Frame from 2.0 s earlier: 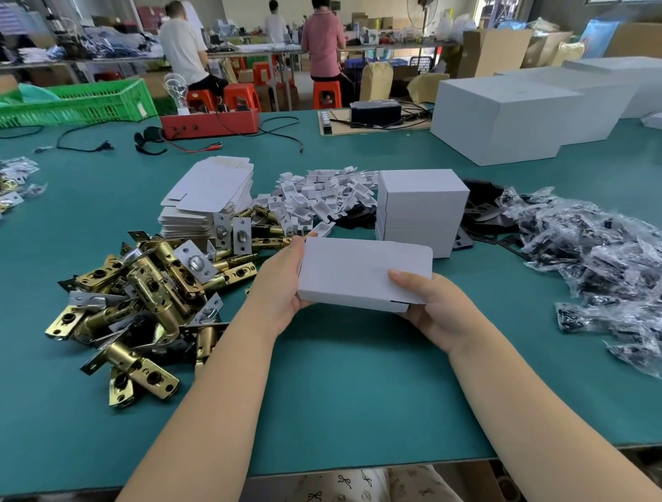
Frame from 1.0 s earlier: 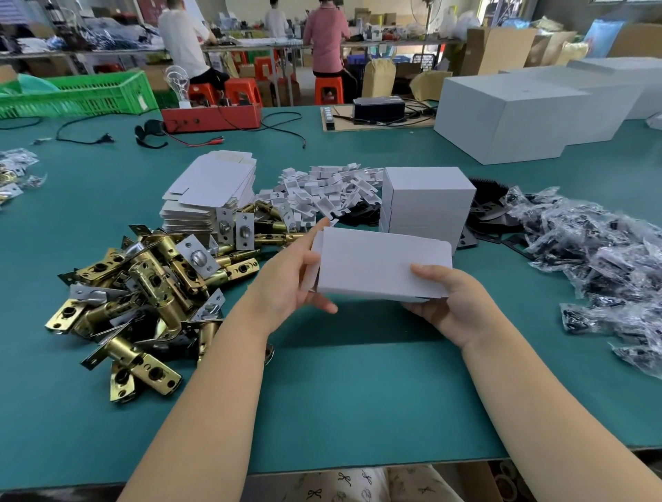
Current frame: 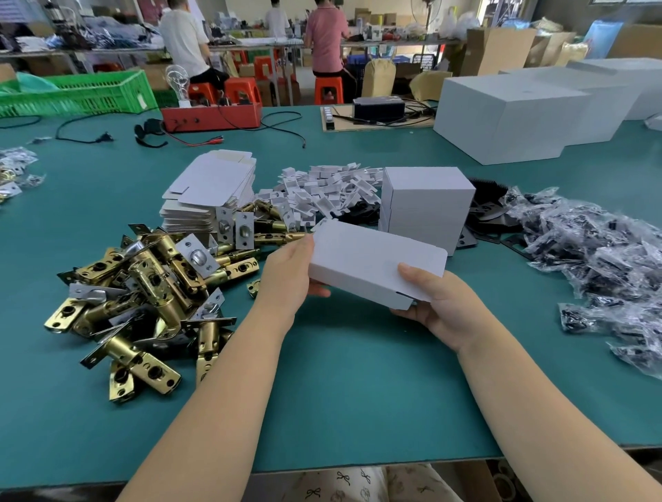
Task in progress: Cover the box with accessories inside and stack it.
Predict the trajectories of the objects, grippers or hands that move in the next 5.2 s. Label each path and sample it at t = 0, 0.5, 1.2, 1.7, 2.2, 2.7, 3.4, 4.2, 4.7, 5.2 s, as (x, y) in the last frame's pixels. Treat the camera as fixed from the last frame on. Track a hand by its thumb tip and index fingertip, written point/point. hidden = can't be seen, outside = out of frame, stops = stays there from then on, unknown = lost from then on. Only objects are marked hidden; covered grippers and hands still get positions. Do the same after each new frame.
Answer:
left hand: (305, 233)/(318, 238) (315, 237)/(320, 221) (298, 238)/(314, 233) (324, 239)/(329, 214) (303, 236)/(304, 207) (298, 222)/(312, 219) (296, 232)/(305, 230) (317, 231)/(328, 220) (311, 233)/(329, 224) (315, 228)/(330, 203)
right hand: (401, 266)/(388, 258) (401, 264)/(398, 259) (392, 268)/(389, 262) (411, 262)/(409, 256) (409, 265)/(404, 259) (405, 268)/(396, 262) (398, 270)/(386, 259) (403, 270)/(392, 262) stops

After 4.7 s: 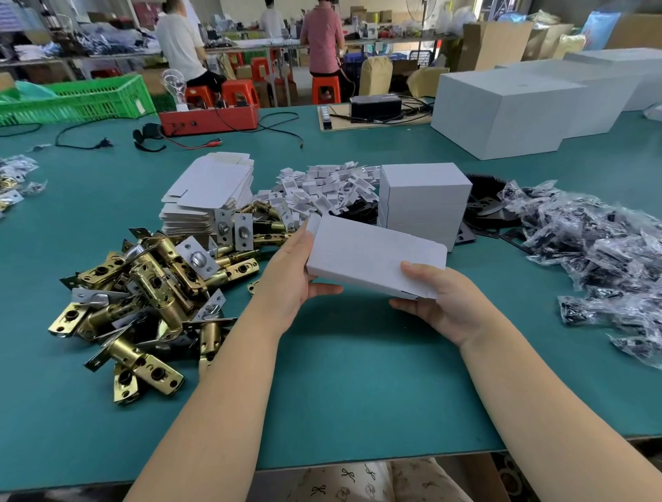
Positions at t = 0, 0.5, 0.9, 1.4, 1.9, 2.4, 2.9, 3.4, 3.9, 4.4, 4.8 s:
small white cardboard box: (374, 258) (376, 255) (380, 258) (380, 255) (374, 263) (378, 252) (382, 253) (356, 268) (369, 261) (388, 271) (385, 276)
left hand: (309, 232)/(327, 223) (313, 227)/(326, 202) (314, 223)/(321, 202) (323, 278)/(332, 210) (317, 244)/(326, 228) (321, 243)/(329, 220) (332, 246)/(342, 227) (319, 249)/(321, 262) (318, 233)/(339, 254) (357, 241)/(391, 247) (367, 259)/(388, 249)
right hand: (403, 266)/(390, 258) (403, 267)/(393, 257) (402, 266)/(395, 258) (412, 267)/(398, 257) (400, 274)/(392, 261) (409, 264)/(399, 257) (405, 264)/(399, 255) (409, 257)/(403, 229) (395, 255)/(385, 273) (425, 249)/(419, 233) (416, 245)/(388, 254)

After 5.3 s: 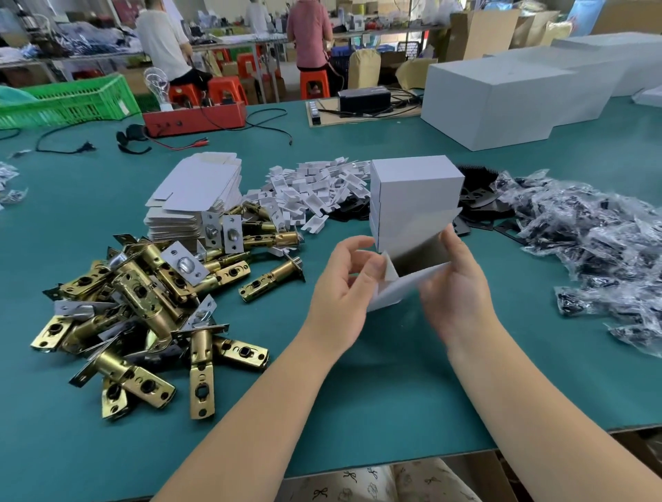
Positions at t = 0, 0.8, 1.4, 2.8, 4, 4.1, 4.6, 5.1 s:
small white cardboard box: (401, 271) (388, 269) (371, 274) (380, 280) (375, 282) stops
brass door latch: (272, 279) (272, 279) (272, 279) (272, 279) (324, 199) (338, 184) (370, 231) (374, 248)
left hand: (386, 253)/(382, 241) (369, 294)/(383, 224) (374, 273)/(354, 219) (366, 258)/(366, 263) (292, 186)/(306, 192) (307, 160)/(316, 171) (343, 187)/(348, 175) (346, 205)/(350, 201)
right hand: (441, 226)/(415, 218) (425, 236)/(409, 223) (381, 261)/(390, 217) (389, 252)/(384, 236) (390, 253)/(387, 234) (389, 254)/(387, 233) (389, 255)/(390, 230) (393, 254)/(384, 235)

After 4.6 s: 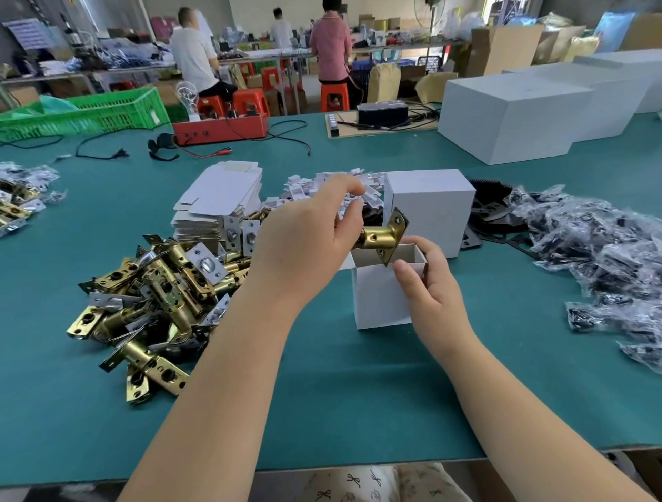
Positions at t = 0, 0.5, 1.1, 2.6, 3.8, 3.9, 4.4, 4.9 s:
brass door latch: (379, 238) (382, 255) hidden hidden hidden hidden hidden hidden
small white plastic insert: hidden hidden hidden (356, 220) (381, 254) hidden hidden hidden
left hand: (355, 197)/(361, 186) (358, 214)/(362, 211) (400, 216)/(387, 228) (335, 216)/(345, 214) (372, 250)/(398, 239) (378, 254)/(398, 248) (396, 278)/(383, 274) (400, 277)/(384, 277)
right hand: (397, 262)/(400, 239) (401, 262)/(394, 243) (400, 261)/(392, 244) (402, 263)/(398, 245) (399, 264)/(396, 246) (401, 262)/(396, 244) (415, 256)/(402, 235) (481, 252)/(471, 240)

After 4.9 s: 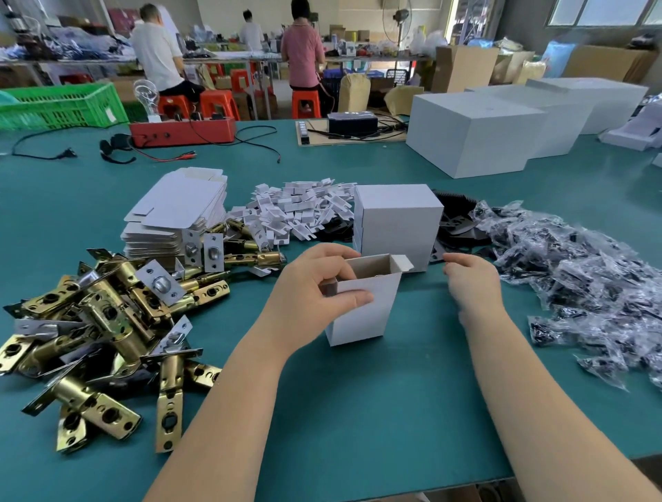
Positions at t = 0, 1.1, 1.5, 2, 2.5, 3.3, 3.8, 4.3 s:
small white cardboard box: (365, 303) (357, 302) (359, 308) (353, 308) (356, 302) (360, 307) (357, 310) (352, 315)
black strike plate: (439, 253) (406, 216) (352, 267) hidden hidden hidden hidden hidden
clear bag of screws: hidden hidden hidden hidden (510, 258) (484, 244) (347, 269) hidden
left hand: (371, 297)/(355, 297) (371, 292)/(350, 229) (365, 300)/(360, 256) (358, 290)/(356, 255) (359, 286)/(359, 253) (361, 304)/(367, 259) (360, 305)/(367, 270) (356, 304)/(363, 263)
right hand: (450, 267)/(440, 254) (430, 209)/(423, 193) (367, 249)/(355, 256) (358, 268)/(353, 263) (485, 284)/(502, 269) (482, 246)/(478, 236) (338, 250)/(344, 252) (319, 267)/(332, 280)

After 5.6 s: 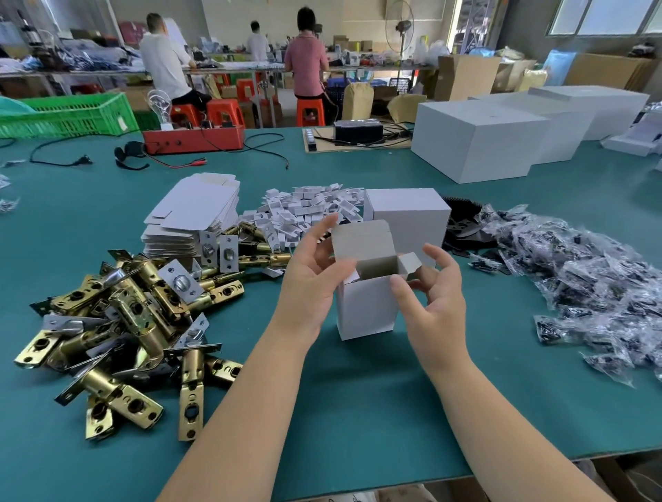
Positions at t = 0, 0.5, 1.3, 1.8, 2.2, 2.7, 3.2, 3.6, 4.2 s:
small white cardboard box: (367, 296) (368, 299) (366, 297) (365, 297) (367, 288) (368, 292) (405, 289) (408, 284) (407, 284)
left hand: (353, 263)/(339, 217) (352, 257)/(362, 224) (371, 260)/(376, 253) (361, 266)/(380, 255) (359, 286)/(368, 247) (358, 276)/(338, 276) (385, 297)/(376, 289) (387, 297)/(384, 295) (387, 303)/(383, 293)
right hand: (394, 278)/(418, 248) (391, 270)/(380, 270) (390, 259)/(384, 253) (384, 266)/(372, 260) (355, 301)/(396, 234) (385, 286)/(406, 263) (434, 269)/(454, 256) (439, 267)/(457, 253) (441, 265)/(456, 253)

